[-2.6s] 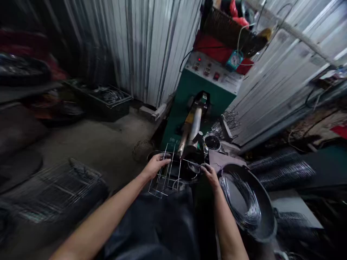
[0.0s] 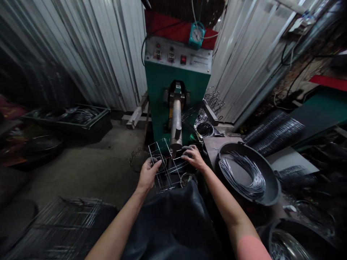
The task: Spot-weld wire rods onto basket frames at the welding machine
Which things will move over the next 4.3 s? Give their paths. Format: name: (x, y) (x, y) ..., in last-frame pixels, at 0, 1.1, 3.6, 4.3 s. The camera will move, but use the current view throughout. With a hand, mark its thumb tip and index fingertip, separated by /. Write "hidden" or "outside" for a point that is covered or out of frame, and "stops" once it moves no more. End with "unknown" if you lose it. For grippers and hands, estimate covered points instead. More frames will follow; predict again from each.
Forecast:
left hand: (163, 160)/(158, 162) (163, 158)/(159, 160) (127, 234)/(129, 222) (132, 229)/(128, 205)
right hand: (180, 157)/(181, 156) (181, 155)/(182, 156) (209, 218)/(205, 208) (192, 187)/(188, 185)

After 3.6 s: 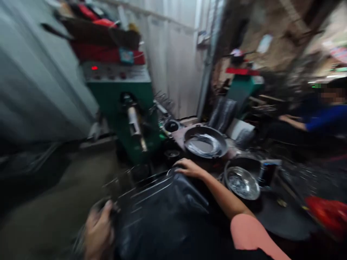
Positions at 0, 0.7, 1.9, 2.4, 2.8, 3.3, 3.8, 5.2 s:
left hand: (112, 201)/(112, 198) (117, 203)/(109, 194) (131, 164)/(126, 164) (133, 159)/(128, 160) (133, 158)/(128, 158) (132, 157)/(129, 158) (132, 157)/(130, 157) (130, 155)/(126, 156)
right hand: (174, 172)/(171, 168) (159, 161)/(158, 163) (148, 154)/(147, 155) (148, 149)/(148, 151) (148, 148)/(148, 150) (148, 148)/(149, 149) (150, 152)/(152, 152) (148, 150)/(151, 150)

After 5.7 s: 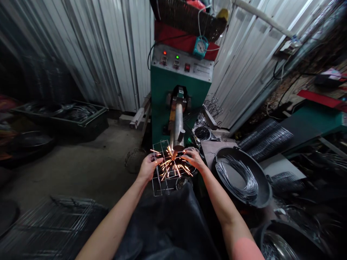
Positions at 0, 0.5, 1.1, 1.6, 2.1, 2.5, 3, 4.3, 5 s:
left hand: (164, 158)/(158, 155) (164, 158)/(159, 155) (123, 193)/(124, 188) (113, 194)/(114, 172) (149, 172)/(151, 162) (149, 174)/(153, 165) (154, 176)/(160, 171) (162, 163)/(167, 161) (164, 161)/(166, 162)
right hand: (181, 156)/(182, 157) (181, 156)/(183, 157) (202, 172)/(200, 164) (170, 193)/(177, 185) (188, 192)/(186, 190) (178, 174)/(179, 177) (182, 173)/(179, 173) (183, 164)/(178, 160) (180, 162)/(179, 164)

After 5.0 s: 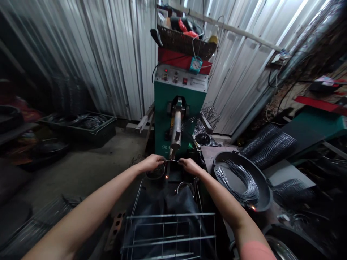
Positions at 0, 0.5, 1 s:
right hand: (179, 163)/(178, 165) (179, 163)/(180, 166) (182, 161)/(185, 168)

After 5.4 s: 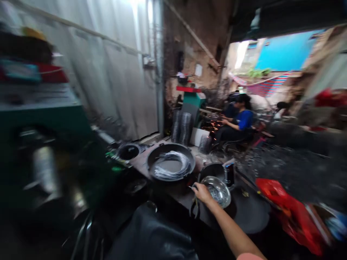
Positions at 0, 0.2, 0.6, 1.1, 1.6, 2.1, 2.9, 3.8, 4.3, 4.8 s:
right hand: (194, 188)/(193, 189) (165, 198)/(166, 201) (92, 228)/(101, 230) (86, 234)/(97, 238) (84, 220)/(89, 224) (81, 212)/(86, 216) (95, 197)/(93, 196) (89, 204)/(90, 205) (87, 205)/(88, 205) (82, 206)/(82, 206)

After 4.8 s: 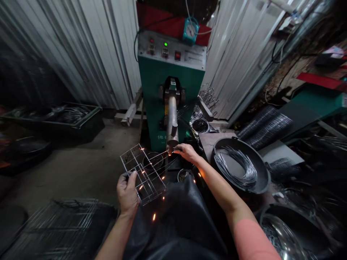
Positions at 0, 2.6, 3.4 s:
left hand: (135, 172)/(134, 176) (121, 235)/(130, 226) (126, 248)/(120, 242)
right hand: (172, 152)/(172, 152) (170, 255)/(172, 259) (212, 219)/(209, 223)

